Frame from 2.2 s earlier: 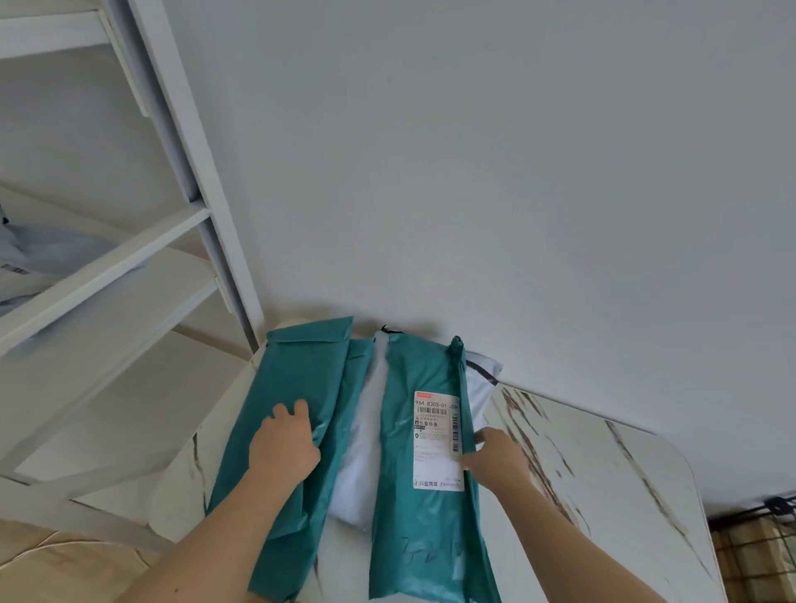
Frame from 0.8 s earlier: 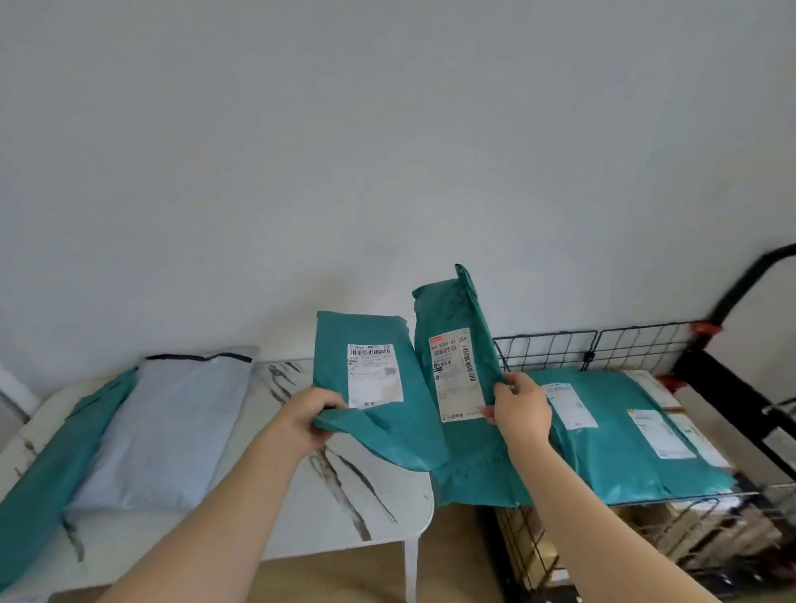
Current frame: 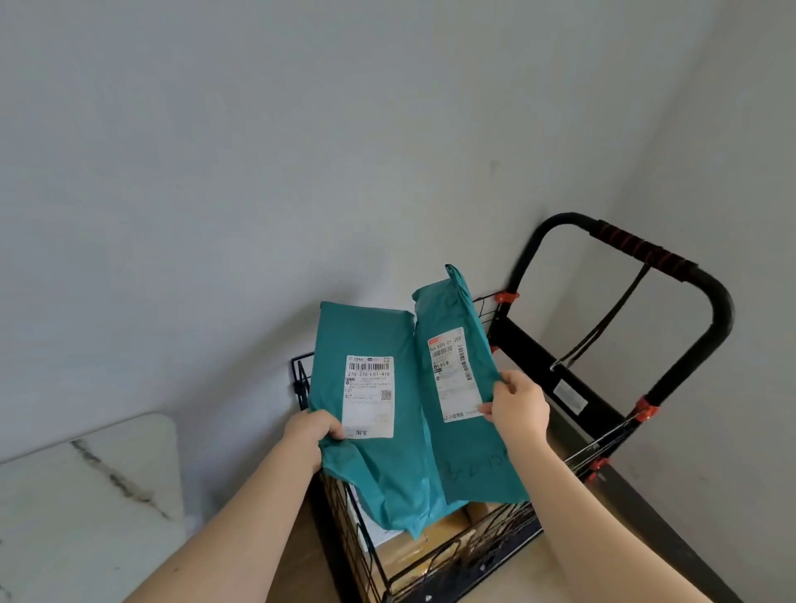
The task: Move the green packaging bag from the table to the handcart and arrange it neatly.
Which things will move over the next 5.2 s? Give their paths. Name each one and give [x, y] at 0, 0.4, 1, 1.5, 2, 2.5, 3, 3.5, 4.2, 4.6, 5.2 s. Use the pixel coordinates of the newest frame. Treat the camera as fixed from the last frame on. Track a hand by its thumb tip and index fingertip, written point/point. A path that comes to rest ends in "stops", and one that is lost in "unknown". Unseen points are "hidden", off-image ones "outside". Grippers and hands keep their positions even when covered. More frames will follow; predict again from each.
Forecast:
green mailer bag with white label: [371, 410] [390, 408] [417, 445] [414, 437] stops
green mailer bag with red-marked label and handwriting: [463, 392] [471, 389] [477, 416] [468, 411] stops
left hand: [337, 443]/[336, 424] [365, 434]/[350, 423] [409, 462]/[382, 452] [396, 436]/[368, 430] [433, 452]/[414, 388] [431, 452]/[410, 392] [412, 419]/[398, 392] [269, 534]/[260, 489] outside unknown
right hand: [506, 381]/[492, 368] [507, 372]/[498, 364] [502, 393]/[496, 389] [489, 404]/[477, 375] [475, 431]/[447, 390] [471, 431]/[441, 389] [455, 414]/[437, 396] [343, 500]/[322, 484] outside outside outside

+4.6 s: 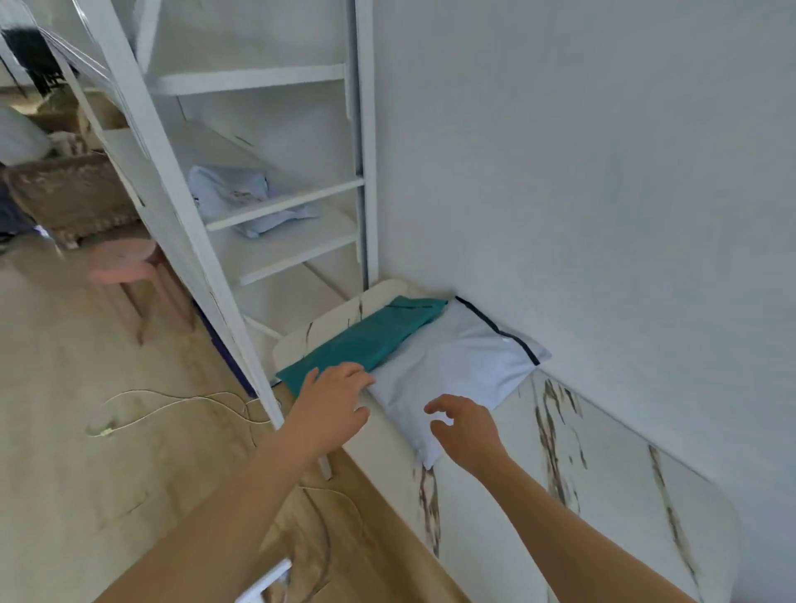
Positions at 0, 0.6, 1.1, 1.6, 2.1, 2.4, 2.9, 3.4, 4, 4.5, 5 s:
green mailer bag with red-printed label: [363, 342] [363, 342] [361, 340] [374, 290] [411, 282] [450, 303] [534, 395] [691, 567] outside outside outside
left hand: [370, 404]/[377, 373] [366, 364]/[369, 330] [363, 349]/[373, 321] [342, 268]/[346, 267] [369, 261]/[376, 258] [412, 284]/[422, 275] [486, 362]/[491, 365] [619, 497]/[626, 504] outside outside outside
right hand: [437, 419]/[422, 407] [425, 367]/[410, 359] [421, 363]/[408, 358] [417, 327]/[406, 322] [430, 294]/[429, 302] [469, 337]/[473, 323] [565, 440]/[582, 425] outside unknown

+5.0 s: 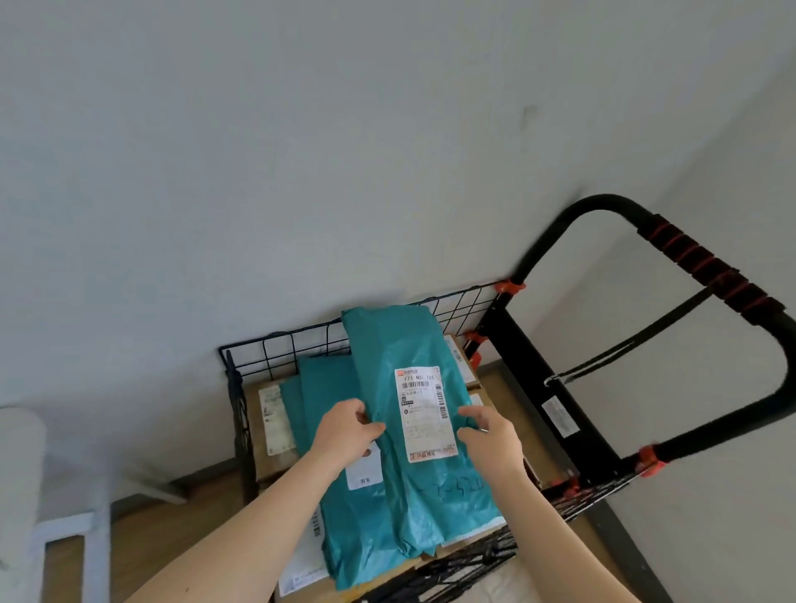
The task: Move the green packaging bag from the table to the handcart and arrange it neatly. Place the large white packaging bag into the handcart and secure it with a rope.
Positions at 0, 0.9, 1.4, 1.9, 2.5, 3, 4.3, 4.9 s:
green mailer bag with red-printed label: [414, 416] [426, 433] stops
left hand: [382, 423]/[375, 425] [394, 479]/[391, 413] [366, 480]/[357, 432] [239, 571]/[238, 518] outside unknown
right hand: [467, 430]/[460, 405] [441, 457]/[409, 414] [439, 457]/[416, 407] [351, 513]/[329, 454] outside outside outside outside

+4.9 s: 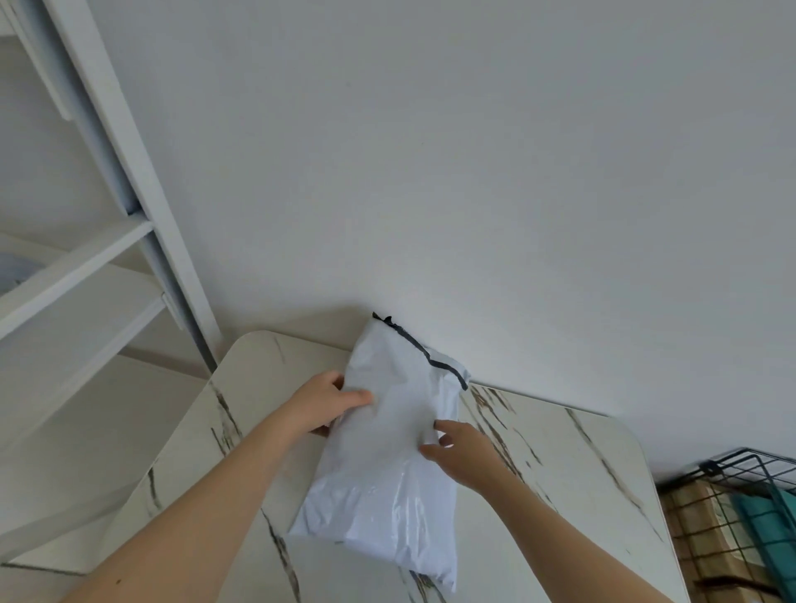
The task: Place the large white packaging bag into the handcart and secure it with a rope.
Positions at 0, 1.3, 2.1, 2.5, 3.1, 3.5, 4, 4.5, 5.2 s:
large white packaging bag: [392, 450] [541, 498] [696, 533] outside outside outside outside outside outside
left hand: [373, 394]/[358, 392] [484, 416]/[458, 373] [621, 437]/[616, 459] outside outside outside outside outside outside
right hand: [420, 445]/[426, 422] [648, 494]/[641, 488] outside outside outside outside outside outside outside

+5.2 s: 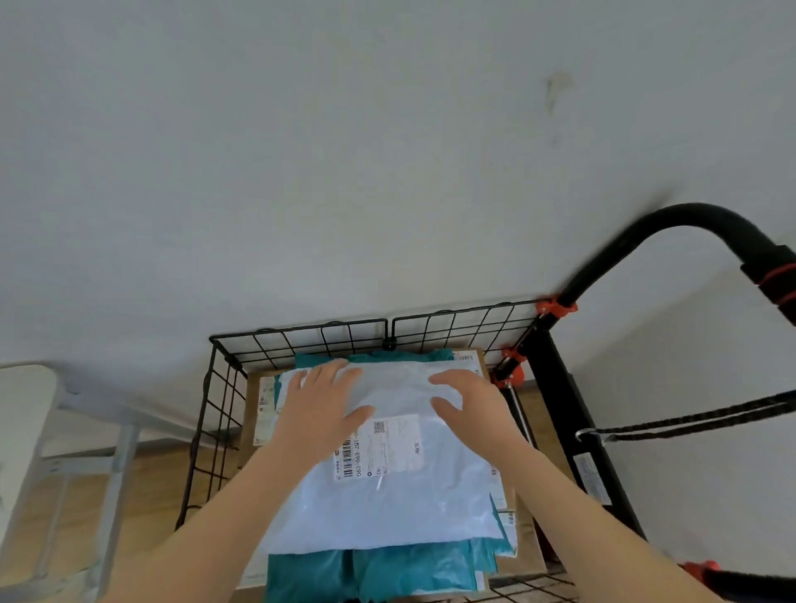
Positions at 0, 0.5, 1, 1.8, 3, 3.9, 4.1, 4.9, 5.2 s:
black and red elastic rope with hooks: [696, 420] [696, 420] [696, 420] outside [433, 295] [372, 348] [364, 328] [396, 319] [397, 312]
left hand: [373, 399]/[363, 361] [589, 360]/[595, 332] outside outside [310, 335]/[310, 372] [336, 279]/[341, 307] [343, 279]/[348, 303] [305, 313]/[314, 307] [328, 370]/[339, 359]
right hand: [431, 395]/[427, 373] [629, 343]/[608, 328] outside outside [600, 276]/[581, 271] [410, 332]/[413, 306] [343, 360]/[347, 373] [373, 355]/[369, 358] [363, 345]/[360, 341]

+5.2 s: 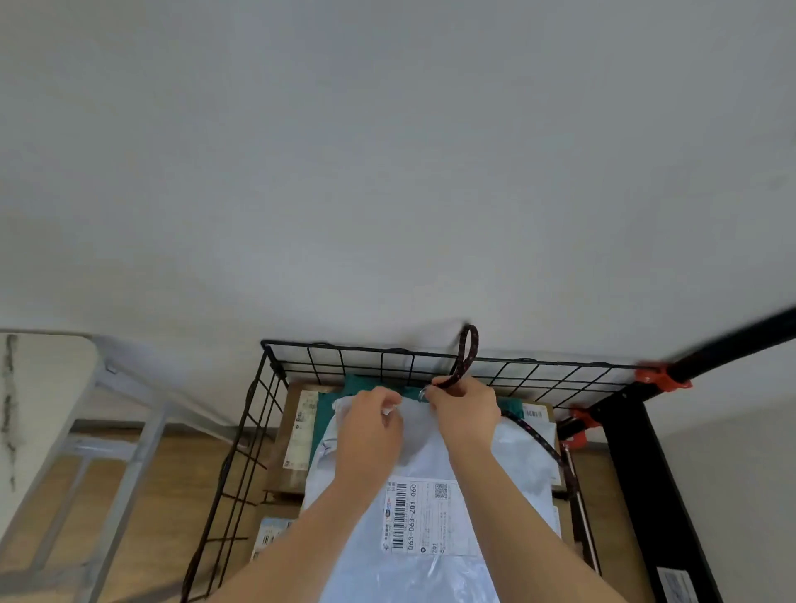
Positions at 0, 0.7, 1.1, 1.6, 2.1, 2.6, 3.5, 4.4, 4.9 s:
black and red elastic rope with hooks: [468, 351] [473, 378] [462, 376] [455, 378] [458, 377] [459, 376] [461, 380] [454, 387] [483, 400]
left hand: [388, 409]/[402, 398] [397, 398]/[395, 371] [396, 401]/[394, 377] [397, 407]/[394, 382] [399, 409]/[396, 381] [417, 389]/[414, 393] [417, 398]/[413, 402] [433, 439]/[429, 454] [440, 460]/[450, 427]
right hand: [432, 387]/[430, 382] [422, 381]/[422, 378] [427, 373]/[426, 374] [427, 384]/[422, 380] [439, 378]/[432, 386] [433, 376]/[428, 377] [434, 378]/[429, 368] [483, 380]/[480, 372] [528, 417]/[515, 396]

